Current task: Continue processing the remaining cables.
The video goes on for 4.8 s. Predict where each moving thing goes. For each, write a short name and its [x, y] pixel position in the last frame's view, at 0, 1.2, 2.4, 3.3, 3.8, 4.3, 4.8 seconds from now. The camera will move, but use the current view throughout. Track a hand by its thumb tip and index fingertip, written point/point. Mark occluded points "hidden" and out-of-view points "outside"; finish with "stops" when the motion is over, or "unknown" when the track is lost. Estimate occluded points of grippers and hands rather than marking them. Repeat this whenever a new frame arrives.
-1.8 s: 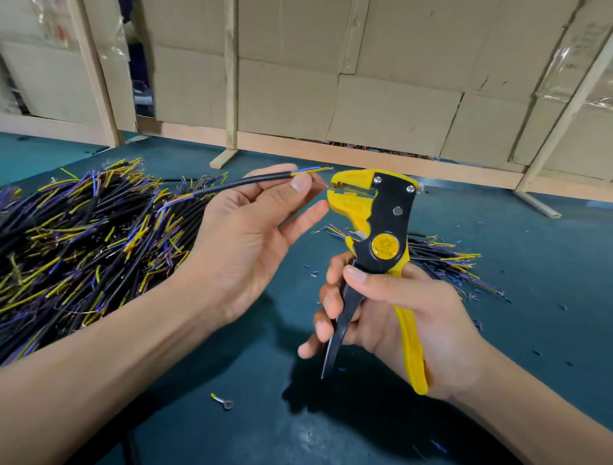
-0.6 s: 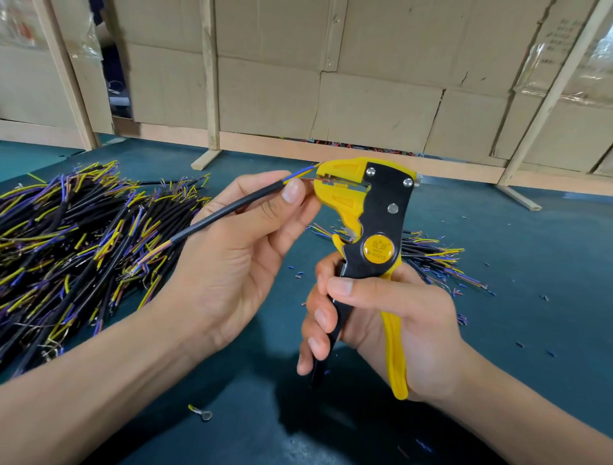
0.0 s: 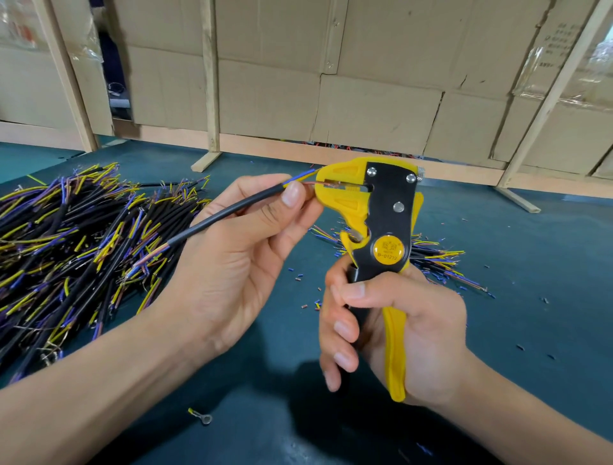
yellow and black wire stripper: [386, 252] [375, 264] [384, 254] [392, 244] [386, 249] [409, 235] [413, 223]
short black three-core cable: [220, 215] [218, 222] [210, 224] [204, 206] [176, 209] [174, 211] [200, 212]
left hand: [297, 206]/[300, 185] [295, 209]/[300, 185] [297, 205]/[298, 193] [314, 205]/[314, 201] [291, 183]/[290, 197] [289, 189]/[296, 196] [323, 244]/[325, 246]
right hand: [344, 297]/[352, 307] [325, 302]/[319, 305] [355, 301]/[362, 306] [365, 289]/[357, 294] [357, 293]/[355, 299] [351, 259]/[349, 267] [364, 229]/[339, 248]

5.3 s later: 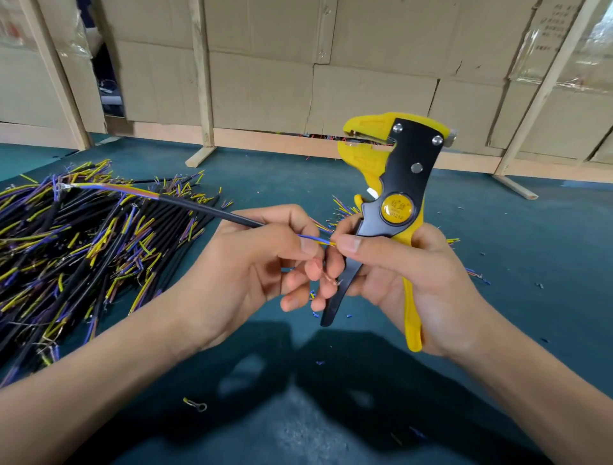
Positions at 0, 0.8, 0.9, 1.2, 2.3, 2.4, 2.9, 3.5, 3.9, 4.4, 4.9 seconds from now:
yellow and black wire stripper: [396, 210] [392, 213] [394, 210] [393, 210] [378, 216] [385, 211] [382, 213] [370, 220] [366, 233] [349, 256] [349, 261]
short black three-core cable: [211, 211] [235, 224] [232, 223] [221, 217] [196, 207] [190, 208] [216, 229] [297, 221] [230, 141] [237, 141] [234, 130]
left hand: [314, 255]/[318, 265] [339, 288]/[333, 303] unknown
right hand: [334, 245]/[333, 265] [344, 246]/[342, 259] [345, 245]/[344, 256] [343, 243]/[344, 256] [324, 249]/[325, 256] [322, 255]/[328, 247] [331, 259]/[342, 247] [337, 264]/[341, 253] [320, 286]/[323, 283] [303, 307]/[299, 301] [301, 303]/[301, 305]

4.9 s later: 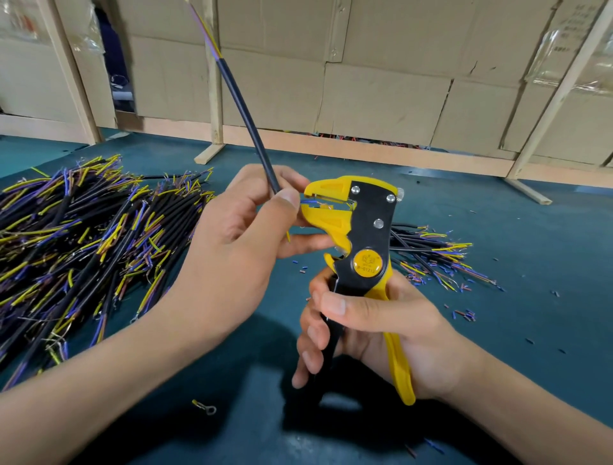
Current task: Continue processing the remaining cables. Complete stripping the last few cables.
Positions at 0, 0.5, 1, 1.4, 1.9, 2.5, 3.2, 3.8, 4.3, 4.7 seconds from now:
yellow and black wire stripper: [366, 265] [368, 267] [371, 266] [377, 256] [377, 258] [378, 255] [424, 226] [559, 181] [422, 211] [345, 278]
short black three-core cable: [251, 127] [253, 124] [253, 125] [274, 130] [274, 179] [249, 153] [233, 159] [411, 201] hidden hidden
left hand: [290, 194]/[310, 202] [293, 192]/[313, 211] [292, 191]/[304, 214] [300, 197]/[302, 237] [298, 203]/[304, 210] [293, 195]/[310, 226] [271, 212]/[291, 224] [371, 212]/[383, 202] [211, 229]/[186, 207] [197, 232]/[195, 214]
right hand: [315, 306]/[315, 308] [314, 313]/[317, 313] [309, 299]/[337, 321] [327, 294]/[357, 310] [329, 296]/[350, 314] [327, 293]/[352, 310] [375, 232]/[376, 250] [504, 185]/[488, 199] [416, 229]/[424, 235] [370, 284]/[351, 259]

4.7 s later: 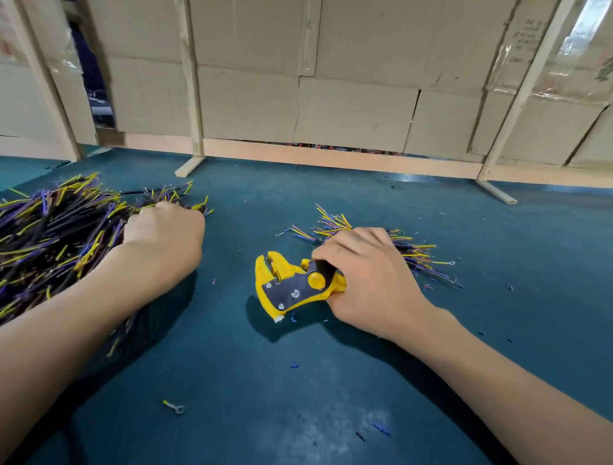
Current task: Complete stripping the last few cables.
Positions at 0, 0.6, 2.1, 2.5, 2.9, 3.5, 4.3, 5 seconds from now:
yellow and black wire stripper: [314, 282] [363, 242] [361, 241] [355, 246] [352, 246] [340, 252] [345, 249] [366, 235]
short black three-core cable: hidden [208, 170] [301, 268] [297, 274] [297, 278] [291, 287] [296, 291] [256, 248]
left hand: [175, 244]/[173, 227] [191, 171]/[183, 173] [296, 223]/[286, 226] [318, 238]/[315, 225] [307, 234]/[303, 230] [316, 238]/[309, 236] [313, 235]/[279, 190] [288, 211]/[285, 213]
right hand: [338, 287]/[320, 264] [354, 250]/[357, 238] [299, 244]/[302, 246] [298, 252]/[302, 251] [295, 256]/[299, 258] [279, 265]/[284, 262] [292, 256]/[292, 256] [315, 250]/[316, 261]

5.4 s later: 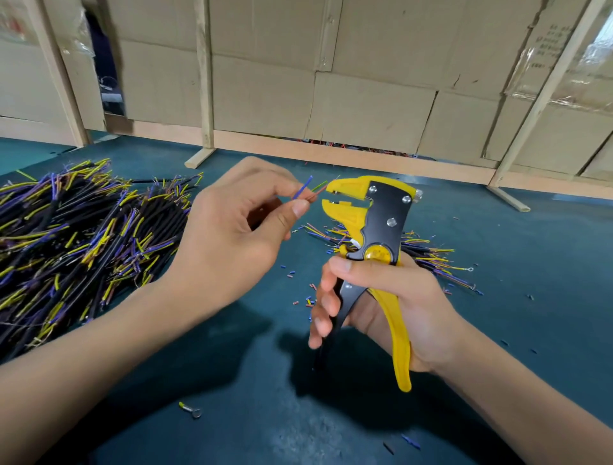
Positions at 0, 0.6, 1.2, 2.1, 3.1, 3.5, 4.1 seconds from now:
yellow and black wire stripper: [376, 257] [383, 255] [378, 265] [379, 266] [380, 270] [385, 272] [389, 262]
short black three-core cable: [259, 222] [254, 210] [250, 211] [251, 201] [253, 206] [253, 209] [243, 212]
left hand: [300, 201]/[312, 197] [297, 191]/[307, 188] [299, 192]/[301, 199] [299, 188]/[300, 191] [307, 193]/[308, 197] [311, 199]/[311, 205] [300, 223]/[307, 226]
right hand: [322, 272]/[320, 294] [331, 264]/[326, 289] [326, 279]/[322, 299] [327, 281]/[325, 306] [331, 294]/[344, 312] [319, 286]/[356, 312] [349, 302]/[388, 304]

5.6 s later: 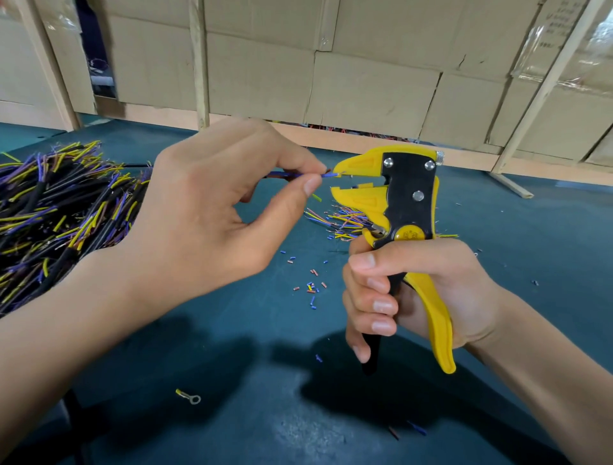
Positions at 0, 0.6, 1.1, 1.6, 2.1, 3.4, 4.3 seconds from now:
yellow and black wire stripper: [408, 239] [404, 245] [406, 244] [410, 236] [448, 198] [393, 219] [443, 201]
short black three-core cable: [263, 175] [271, 187] [272, 188] [262, 187] [291, 208] hidden hidden
left hand: [302, 172]/[304, 172] [307, 174]/[309, 172] [310, 176]/[313, 178] [302, 184]/[309, 194] [321, 217]/[342, 176] [185, 215]/[182, 209] [279, 177]/[285, 175]
right hand: [353, 291]/[381, 291] [359, 299]/[371, 295] [338, 288]/[377, 294] [371, 294]/[403, 289] [391, 202]/[412, 228] [371, 228]/[404, 245] [402, 177]/[388, 211]

